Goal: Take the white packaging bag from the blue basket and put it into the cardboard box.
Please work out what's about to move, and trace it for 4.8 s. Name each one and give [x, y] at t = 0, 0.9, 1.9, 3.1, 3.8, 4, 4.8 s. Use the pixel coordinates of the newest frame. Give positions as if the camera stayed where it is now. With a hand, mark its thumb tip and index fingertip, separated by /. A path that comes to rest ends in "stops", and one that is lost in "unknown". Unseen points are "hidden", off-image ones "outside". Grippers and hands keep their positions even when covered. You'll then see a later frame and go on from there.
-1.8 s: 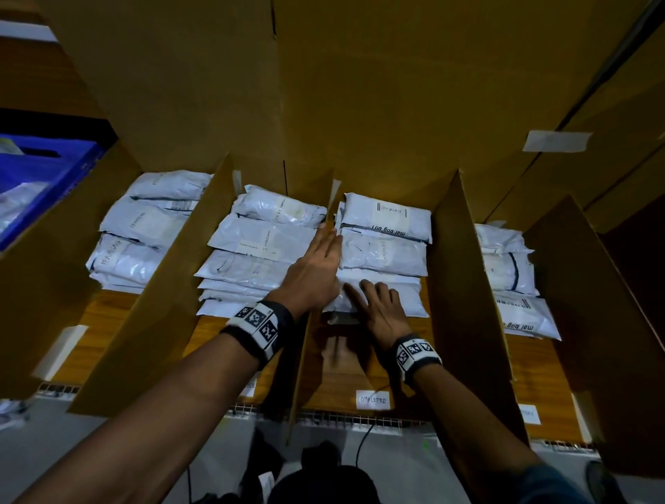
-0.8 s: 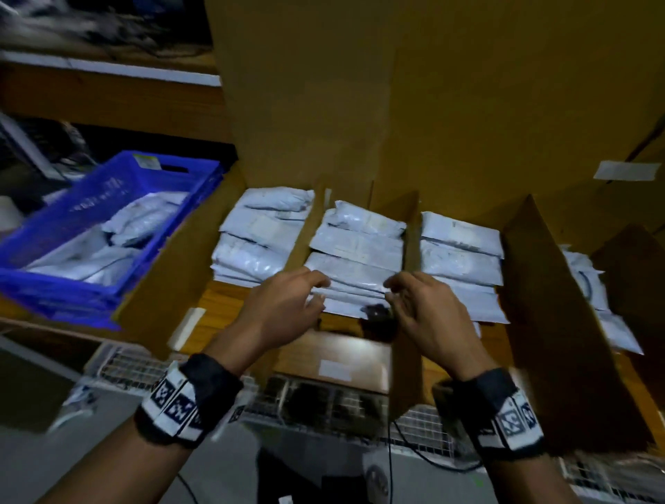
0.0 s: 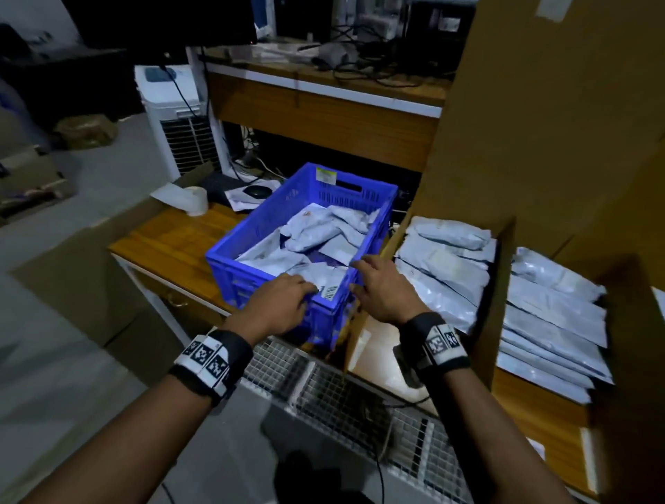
plump white packaging bag: [313, 236] [343, 228] [319, 213] [345, 194] [369, 232] [371, 237] [374, 241]
white packaging bag with barcode: [332, 283] [332, 283] [332, 283] [332, 283] [332, 283] [332, 283] [321, 257]
left hand: [305, 301]/[315, 289] [318, 236]/[317, 224] [301, 199]/[315, 198] [319, 157]/[320, 141] [320, 214]/[319, 215] [321, 246]/[325, 245] [323, 236]/[331, 219]
right hand: [350, 285]/[354, 263] [342, 282]/[364, 237] [321, 202]/[346, 192] [333, 198]/[337, 181] [354, 223]/[366, 227] [360, 229]/[370, 233] [364, 232]/[373, 233]

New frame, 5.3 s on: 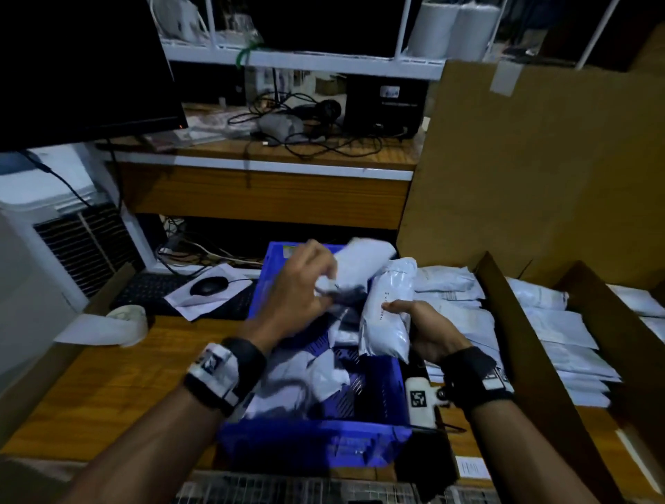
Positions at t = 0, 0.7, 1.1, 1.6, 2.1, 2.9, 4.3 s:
plump white packaging bag: [389, 310] [411, 338] [428, 359] [511, 349] [635, 428] outside outside
white packaging bag with barcode: [355, 266] [415, 309] [426, 311] [395, 321] [577, 462] outside outside
left hand: [332, 297]/[332, 284] [387, 330]/[367, 298] [383, 344]/[373, 309] [347, 280]/[339, 261] [574, 349]/[547, 317] outside outside
right hand: [384, 307]/[375, 308] [414, 301]/[412, 280] [433, 304]/[433, 284] [550, 325]/[496, 314] [609, 429]/[601, 377] outside outside

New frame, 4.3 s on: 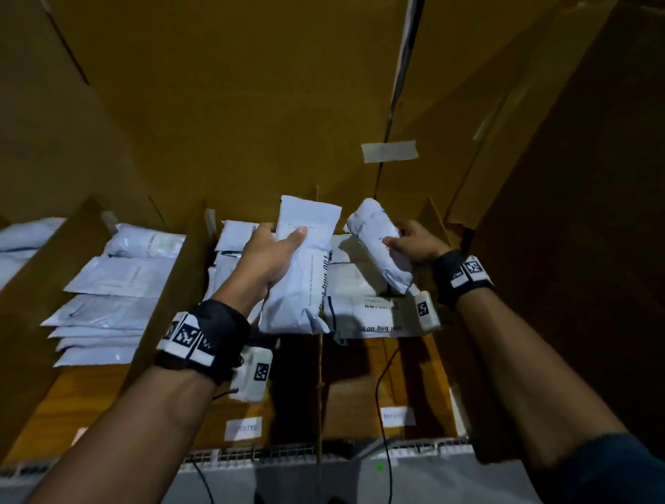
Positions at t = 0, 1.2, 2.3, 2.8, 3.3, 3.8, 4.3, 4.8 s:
plump white packaging bag: [379, 245] [357, 237] stops
white packaging bag with barcode: [301, 265] [314, 252] [359, 260] [365, 260] [365, 263] [375, 268] [373, 275] [373, 275]
left hand: [303, 224]/[287, 227] [305, 213]/[299, 216] [335, 279]/[326, 237] [334, 277]/[326, 234] [332, 279]/[326, 237] [334, 278]/[328, 236] [298, 305]/[294, 283] outside
right hand: [382, 236]/[385, 227] [370, 216]/[363, 204] [377, 278]/[353, 242] [366, 276]/[354, 248] [374, 278]/[361, 240] [357, 286]/[355, 258] [367, 294]/[363, 283] outside/[56, 481]

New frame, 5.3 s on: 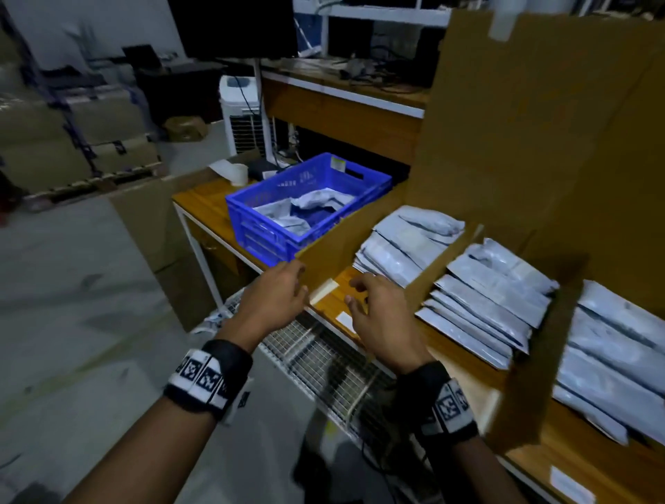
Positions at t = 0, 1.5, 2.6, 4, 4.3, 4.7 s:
white packaging bag with handwriting: [325, 197] [325, 197] [347, 181] [308, 161] [318, 165] [354, 190]
left hand: [304, 283]/[302, 267] [308, 195]/[310, 197] [335, 175]/[335, 175] [284, 172]/[303, 160] [296, 174]/[312, 166] [319, 190]/[319, 190]
right hand: [345, 292]/[349, 282] [314, 229]/[344, 203] [330, 200]/[357, 178] [326, 131]/[336, 134] [322, 152]/[328, 155] [361, 178]/[362, 178]

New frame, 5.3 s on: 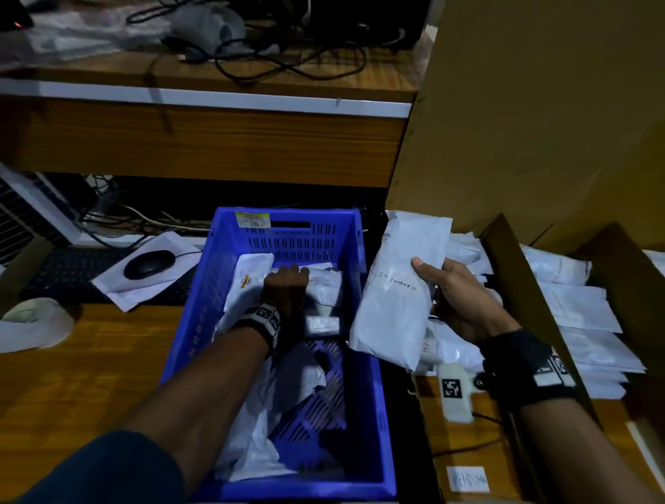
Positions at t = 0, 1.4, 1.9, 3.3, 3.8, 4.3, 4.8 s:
white packaging bag with handwriting: [401, 288] [393, 454] [395, 483] outside [574, 308] [580, 307] [579, 307]
flat glossy white packaging bag: [320, 287] [327, 333] [317, 338] [547, 345] [499, 328] [498, 330] [536, 346]
left hand: [296, 290]/[298, 288] [290, 403]/[283, 370] [237, 410]/[249, 388] [616, 374]/[603, 366] [557, 335]/[536, 335] [548, 330]/[538, 335] [612, 364]/[597, 362]
right hand: [417, 259]/[405, 259] [454, 403]/[364, 364] [422, 443]/[391, 395] outside [573, 294]/[552, 280] [551, 323]/[544, 297] outside/[649, 323]

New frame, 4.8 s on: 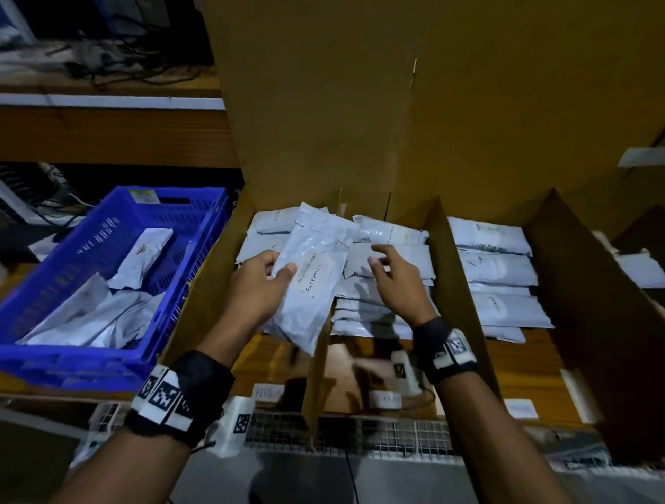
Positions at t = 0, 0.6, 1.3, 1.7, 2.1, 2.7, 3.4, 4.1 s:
flat glossy white packaging bag: [310, 276] [517, 472] outside outside outside [647, 225] [590, 232] outside
left hand: [295, 263]/[295, 265] [476, 432]/[486, 433] outside outside [661, 284]/outside [608, 259]/[599, 225] [607, 259]/[599, 220] [620, 251]/[610, 235]
right hand: [371, 259]/[372, 249] [558, 499]/[567, 459] outside outside outside outside/[659, 218] [594, 231]/[583, 221] [639, 239]/[623, 238]

